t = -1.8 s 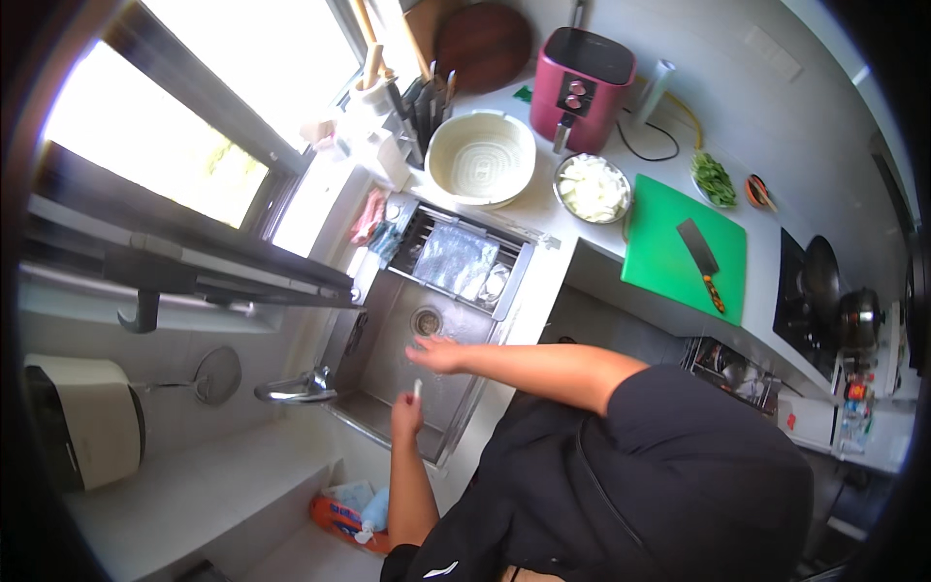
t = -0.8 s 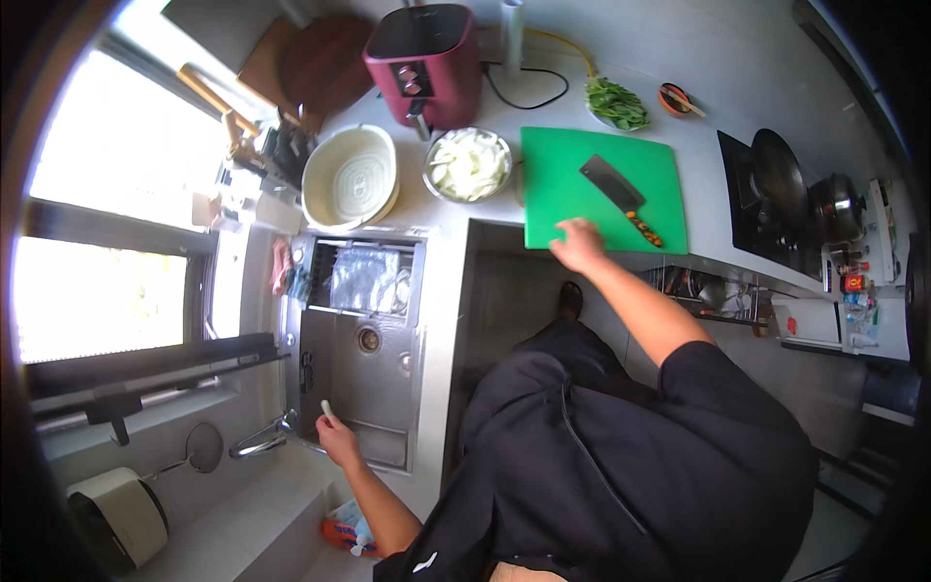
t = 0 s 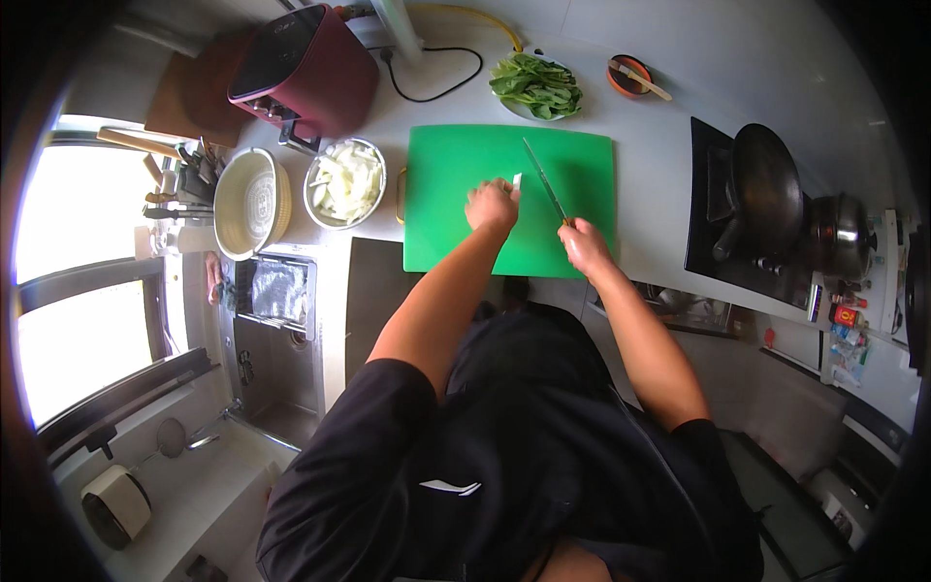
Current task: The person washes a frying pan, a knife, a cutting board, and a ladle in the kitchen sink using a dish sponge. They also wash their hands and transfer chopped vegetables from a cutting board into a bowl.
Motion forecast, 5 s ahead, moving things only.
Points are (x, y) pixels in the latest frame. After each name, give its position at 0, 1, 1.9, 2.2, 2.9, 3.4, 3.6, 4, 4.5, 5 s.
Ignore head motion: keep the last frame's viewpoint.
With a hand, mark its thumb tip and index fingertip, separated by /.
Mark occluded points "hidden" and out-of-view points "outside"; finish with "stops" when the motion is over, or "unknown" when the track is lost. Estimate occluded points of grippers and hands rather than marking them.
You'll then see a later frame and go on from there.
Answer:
white scallion piece: (516, 182) (504, 178) (501, 179) (501, 182) (499, 186) (499, 193) stops
cleaver with orange patterned handle: (548, 186) (516, 194) (514, 196) (510, 193) (508, 193) (500, 189) (492, 171) (515, 202) (501, 196) (513, 199)
left hand: (514, 190)/(506, 190) (507, 193)/(500, 196) (503, 191)/(497, 195) (503, 191)/(497, 196) (500, 196)/(496, 198) (498, 196)/(496, 198) (496, 196)/(494, 197) (503, 201)/(497, 203) stops
right hand: (564, 230)/(565, 237) (535, 228)/(535, 252) (530, 221)/(534, 242) (528, 225)/(531, 244) (528, 227)/(533, 243) (520, 222)/(525, 236) (509, 203)/(514, 218) (533, 232)/(538, 251) (522, 227)/(527, 241) (534, 227)/(538, 247)

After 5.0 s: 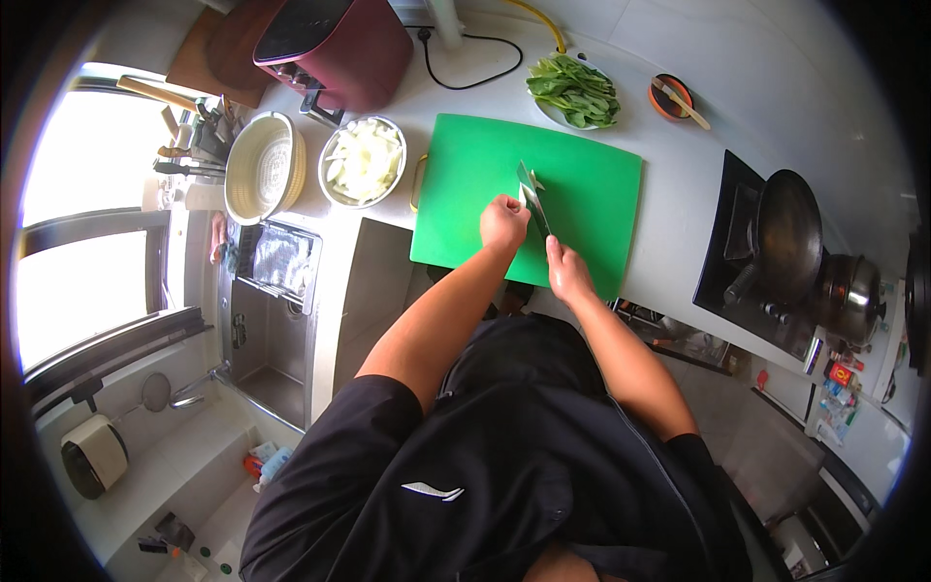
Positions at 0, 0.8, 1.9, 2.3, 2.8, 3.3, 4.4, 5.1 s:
cleaver with orange patterned handle: (535, 205) (539, 228) (534, 219) (516, 180) (534, 221) (528, 213) (589, 199) (594, 211)
left hand: (523, 209)/(516, 209) (527, 208)/(517, 210) (525, 213)/(516, 212) (522, 213)/(516, 210) (525, 213)/(514, 209) (521, 212)/(513, 208) (478, 215)/(477, 211) (484, 255)/(486, 229)
right hand: (552, 236)/(552, 256) (556, 264)/(557, 279) (548, 251)/(548, 270) (532, 214)/(532, 230) (551, 255)/(553, 274) (544, 248)/(545, 266) (584, 239)/(593, 237) (576, 389)/(573, 395)

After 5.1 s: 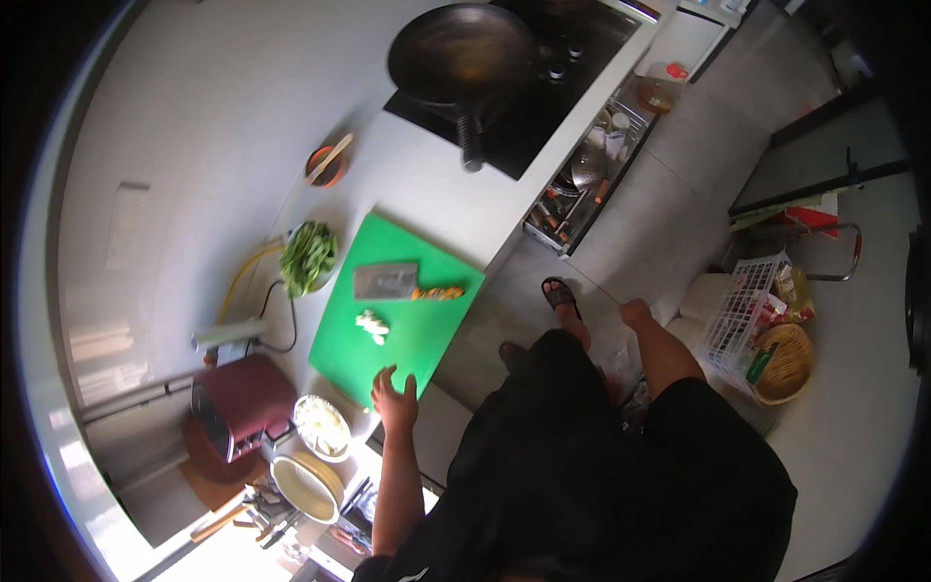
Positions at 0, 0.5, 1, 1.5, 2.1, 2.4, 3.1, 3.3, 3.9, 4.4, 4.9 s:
pull-out dish rack drawer: (592, 170) (593, 175) (589, 159) (583, 147) hidden hidden hidden hidden hidden hidden hidden
black frying pan: (463, 58) (463, 58) (463, 58) (463, 58) (480, 49) (474, 69) outside outside (465, 558) stops
silver-gray dishcloth: (380, 504) (380, 504) (380, 504) (380, 504) (380, 504) (380, 504) (380, 504) (380, 504) (380, 504) (379, 493) (400, 541)
left hand: (413, 381)/(396, 369) (439, 399)/(415, 388) (446, 406)/(419, 392) (384, 315)/(360, 322) (497, 118)/(502, 130) (534, 166)/(529, 171) (528, 561)/(531, 560) (503, 570)/(511, 573) (495, 543)/(500, 544) (496, 547)/(497, 545) (498, 550)/(501, 550)
right hand: (615, 307)/(624, 309) (579, 231)/(582, 242) (563, 233)/(562, 236) (640, 239)/(639, 238) (695, 276)/(693, 271) (658, 191)/(660, 191) (488, 378)/(489, 376) (455, 477)/(454, 475) (445, 581)/outside (376, 500)/(366, 495) (390, 545)/(389, 543)

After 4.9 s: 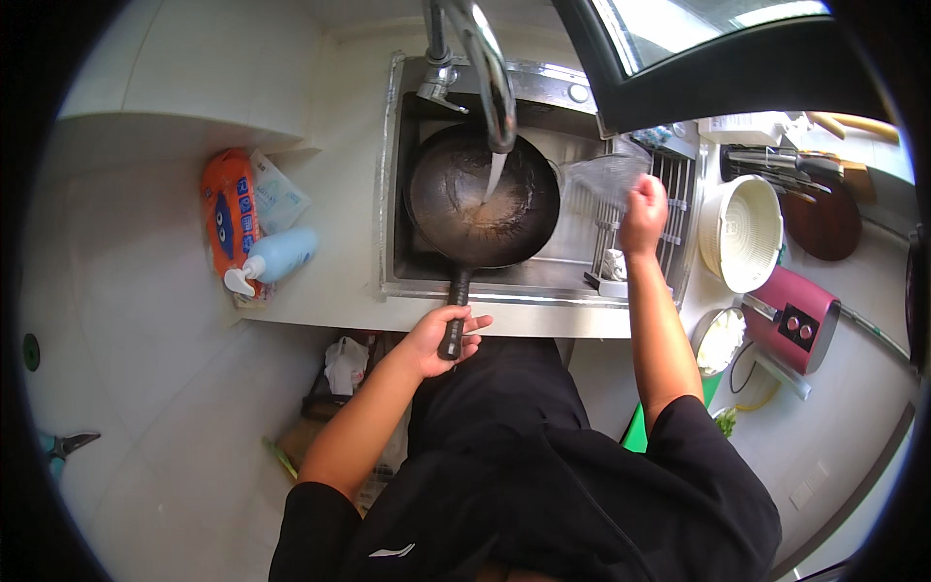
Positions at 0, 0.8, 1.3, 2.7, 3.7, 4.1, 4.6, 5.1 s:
silver-gray dishcloth: (608, 175) (651, 202) (651, 199) (531, 176) (486, 162) (510, 174) (451, 192) (537, 171)
chrome faucet lever: (444, 100) (444, 100) (444, 100) (444, 100) (457, 100) (469, 90) stops
right hand: (635, 190)/(634, 188) (633, 266)/(639, 264) (669, 207)/(680, 208) (543, 183)/(543, 178) (475, 111)/(483, 97) (506, 183)/(515, 168) (439, 207)/(447, 214) (525, 185)/(533, 187)

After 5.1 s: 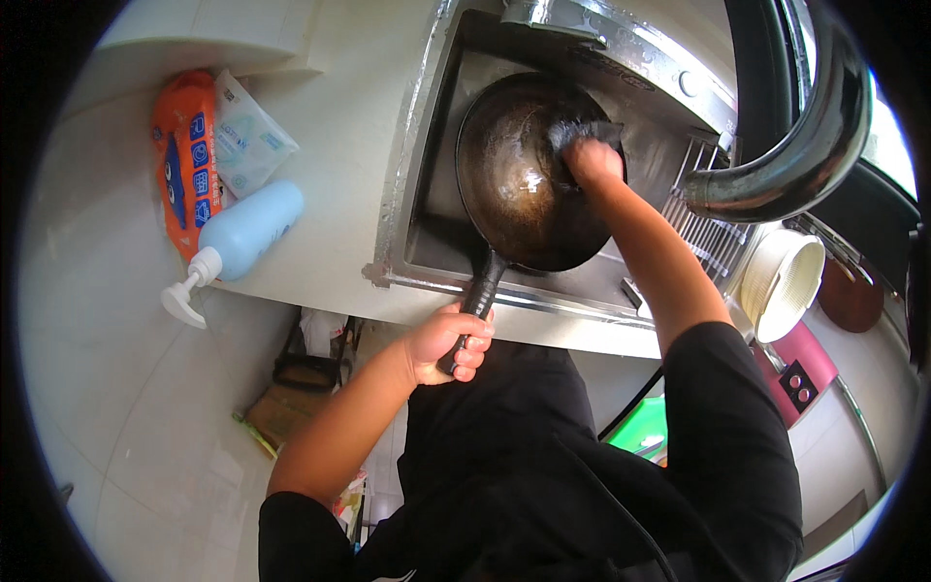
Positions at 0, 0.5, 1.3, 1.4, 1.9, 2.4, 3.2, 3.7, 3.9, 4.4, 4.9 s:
black frying pan: (535, 173) (542, 172) (538, 171) (535, 171) (533, 171) (533, 172) (533, 168) (534, 171) (533, 166) (605, 202) (614, 222)
silver-gray dishcloth: (585, 140) (564, 154) (556, 130) (522, 148) (517, 171) (553, 160) (568, 194) (512, 88) (459, 159) (576, 201) (670, 258)
left hand: (489, 331)/(486, 322) (496, 334)/(488, 321) (495, 333)/(487, 323) (497, 333)/(488, 323) (497, 329)/(487, 323) (495, 331)/(493, 321) (496, 331)/(494, 321) (495, 331)/(491, 322) (497, 330)/(491, 321) (528, 336)/(515, 329) (480, 373)/(465, 333)
right hand: (570, 153)/(577, 157) (541, 160)/(551, 174) (528, 143)/(542, 153) (506, 158)/(517, 167) (505, 182)/(515, 190) (537, 167)/(549, 180) (558, 218)/(573, 222) (496, 96)/(501, 103) (465, 176)/(466, 189) (600, 227)/(599, 227) (701, 282)/(693, 257)

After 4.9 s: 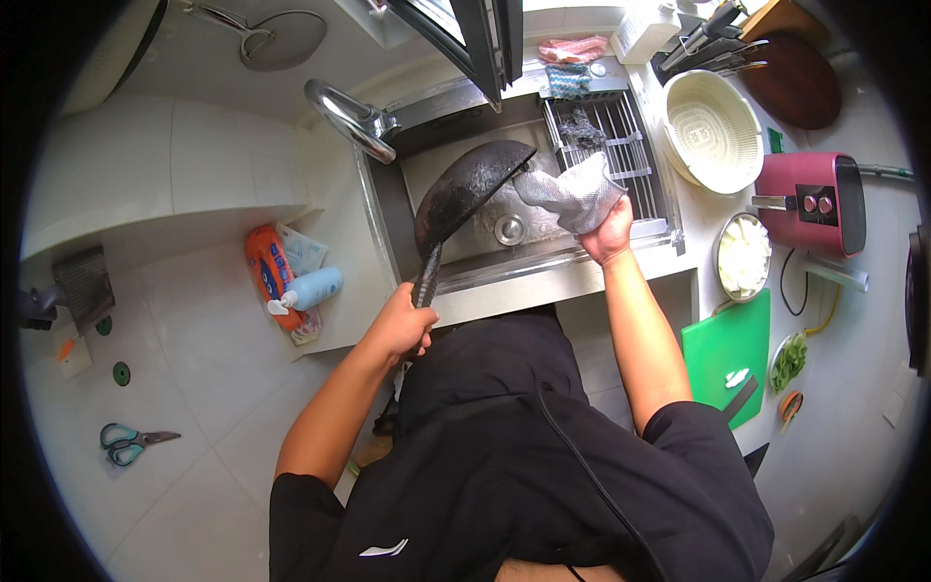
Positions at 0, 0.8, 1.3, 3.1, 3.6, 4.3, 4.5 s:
black frying pan: (470, 192) (437, 192) (455, 191) (442, 195) (438, 196) (416, 228) (418, 224)
left hand: (437, 314)/(427, 298) (428, 297)/(422, 295) (434, 287)/(441, 283) (442, 320)/(447, 310) (440, 301)/(445, 295) (487, 268)/(488, 273) (500, 262)/(500, 267)
right hand: (612, 189)/(585, 177) (446, 134)/(439, 135) (451, 162)/(436, 172) (466, 181)/(487, 149) (453, 247)/(448, 242) (479, 219)/(485, 215) (486, 223)/(491, 222)

